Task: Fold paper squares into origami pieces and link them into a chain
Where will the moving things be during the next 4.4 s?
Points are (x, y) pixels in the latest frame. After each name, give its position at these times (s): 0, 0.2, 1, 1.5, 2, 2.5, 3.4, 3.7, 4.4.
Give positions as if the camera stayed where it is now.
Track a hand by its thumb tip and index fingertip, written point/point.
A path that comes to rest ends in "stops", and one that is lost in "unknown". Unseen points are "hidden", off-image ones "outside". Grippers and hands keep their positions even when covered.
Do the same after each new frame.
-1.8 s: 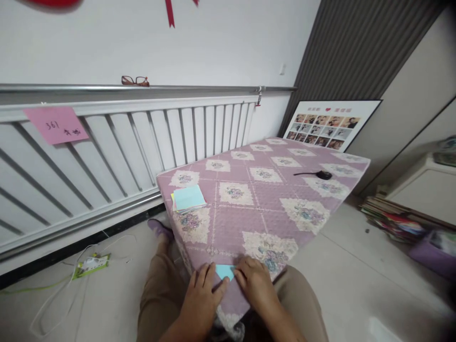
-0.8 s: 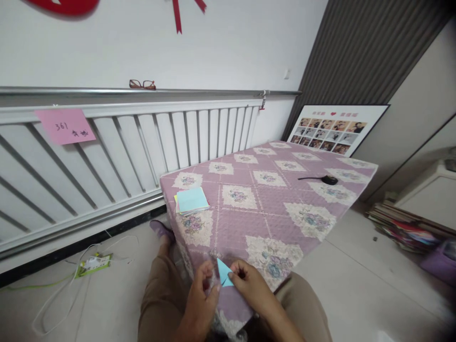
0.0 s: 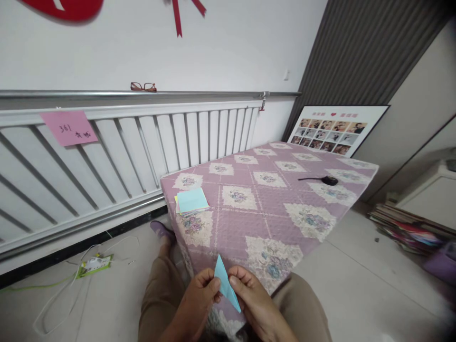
folded light blue origami paper: (226, 283) (226, 285) (223, 286) (225, 298) (227, 310) (228, 298) (221, 277) (220, 275) (216, 273)
left hand: (223, 279)/(219, 287) (222, 281)/(218, 290) (217, 279)/(220, 273) (223, 294)/(228, 281) (226, 298)/(220, 297) (225, 295)/(223, 296) (225, 283)/(225, 277) (225, 283)/(224, 281) (220, 281)/(220, 278)
right hand: (229, 276)/(228, 282) (230, 278)/(228, 283) (230, 295)/(223, 296) (231, 300)/(228, 303) (230, 305)/(231, 309) (229, 292)/(228, 303) (229, 278)/(228, 286) (231, 280)/(229, 288) (229, 289)/(226, 295)

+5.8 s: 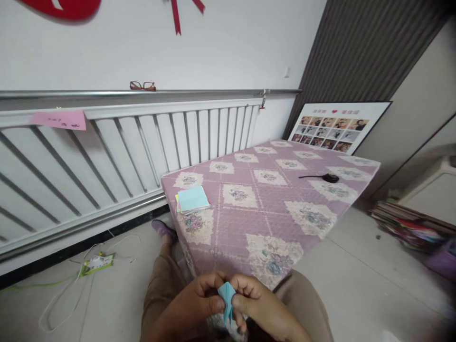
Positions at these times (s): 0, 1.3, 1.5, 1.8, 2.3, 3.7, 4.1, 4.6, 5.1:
folded light blue origami paper: (227, 297) (224, 282) (223, 281) (224, 281) (223, 275) (229, 267) (238, 255) (246, 254) (252, 254)
left hand: (226, 305)/(230, 298) (228, 293)/(230, 292) (229, 292)/(230, 292) (226, 293)/(226, 290) (221, 288)/(221, 277) (230, 276)/(231, 280) (234, 264)/(235, 262) (240, 241)/(238, 239) (246, 245)/(244, 238)
right hand: (229, 296)/(230, 302) (229, 279)/(232, 290) (227, 277)/(230, 286) (225, 279)/(232, 286) (226, 279)/(230, 287) (232, 255)/(234, 267) (241, 248)/(241, 254) (259, 262)/(249, 259) (261, 265)/(251, 247)

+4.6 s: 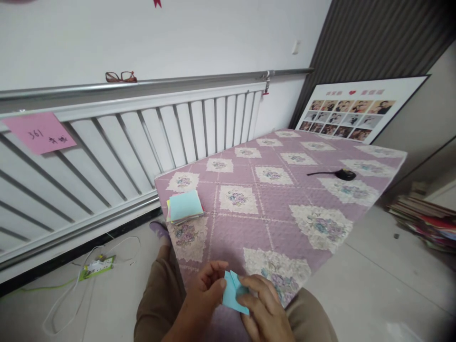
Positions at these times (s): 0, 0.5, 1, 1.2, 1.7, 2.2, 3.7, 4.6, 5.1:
folded light blue origami paper: (234, 293) (244, 289) (249, 279) (250, 279) (248, 276) (247, 277) (245, 281) (245, 287) (241, 280)
left hand: (227, 278)/(227, 268) (236, 278)/(235, 265) (238, 279)/(240, 259) (242, 278)/(240, 254) (238, 274)/(232, 248) (237, 275)/(232, 247) (236, 275)/(233, 253) (236, 281)/(242, 278) (233, 271)/(235, 269)
right hand: (251, 303)/(237, 301) (255, 302)/(243, 279) (253, 281)/(247, 275) (256, 279)/(249, 282) (252, 282)/(253, 263) (249, 282)/(249, 262) (251, 280)/(249, 268) (248, 277)/(239, 281) (247, 286)/(246, 284)

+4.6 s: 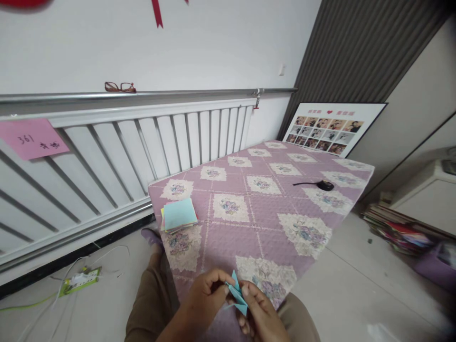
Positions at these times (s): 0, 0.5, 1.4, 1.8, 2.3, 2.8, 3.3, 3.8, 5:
folded light blue origami paper: (237, 294) (234, 287) (235, 286) (240, 286) (238, 296) (232, 301) (228, 294) stops
left hand: (229, 288)/(234, 286) (226, 279)/(228, 277) (229, 285)/(229, 284) (230, 292)/(232, 289) (230, 281)/(234, 288) (229, 285)/(229, 287) (230, 283)/(220, 292) (228, 282)/(219, 291) (227, 283)/(218, 293)
right hand: (240, 284)/(231, 288) (239, 293)/(238, 291) (244, 285)/(248, 297) (250, 279)/(249, 294) (250, 284)/(238, 283) (248, 284)/(237, 283) (251, 283)/(250, 283) (234, 302)/(230, 295) (244, 285)/(240, 270)

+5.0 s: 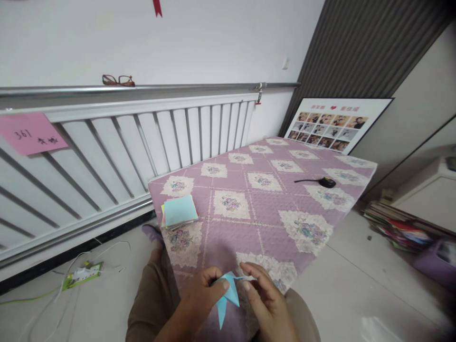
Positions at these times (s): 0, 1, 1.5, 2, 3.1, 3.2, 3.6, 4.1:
folded light blue origami paper: (229, 293) (224, 306) (224, 298) (231, 288) (230, 281) (231, 284) (231, 288) (228, 290)
left hand: (228, 280)/(219, 289) (230, 290)/(223, 296) (223, 277)/(224, 276) unknown
right hand: (246, 282)/(241, 267) (232, 294)/(228, 291) (233, 292)/(236, 301) (233, 286)/(237, 295) (237, 283)/(237, 270) (236, 280)/(233, 281) (237, 278)/(236, 289) (231, 278)/(232, 290)

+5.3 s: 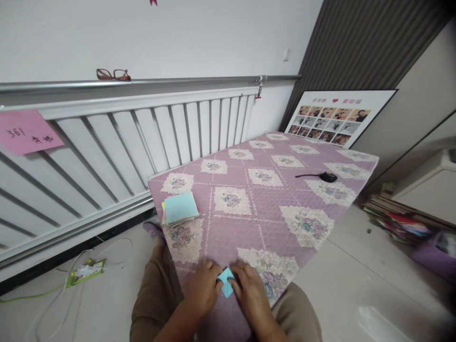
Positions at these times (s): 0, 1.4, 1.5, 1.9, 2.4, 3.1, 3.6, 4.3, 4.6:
folded light blue origami paper: (226, 281) (226, 281) (226, 281) (227, 281) (225, 282) (224, 292) stops
left hand: (220, 282)/(223, 277) (221, 298)/(229, 290) (222, 302)/(229, 292) (223, 301)/(228, 294) (212, 286)/(219, 273) (215, 297)/(219, 299) (215, 286)/(215, 291) (218, 290)/(224, 286) (219, 292)/(224, 285)
right hand: (233, 278)/(229, 270) (238, 295)/(229, 289) (235, 290)/(230, 282) (233, 283)/(231, 276) (232, 284)/(230, 288) (234, 300)/(228, 295) (231, 286)/(233, 291) (229, 290)/(223, 286) (228, 294)/(222, 287)

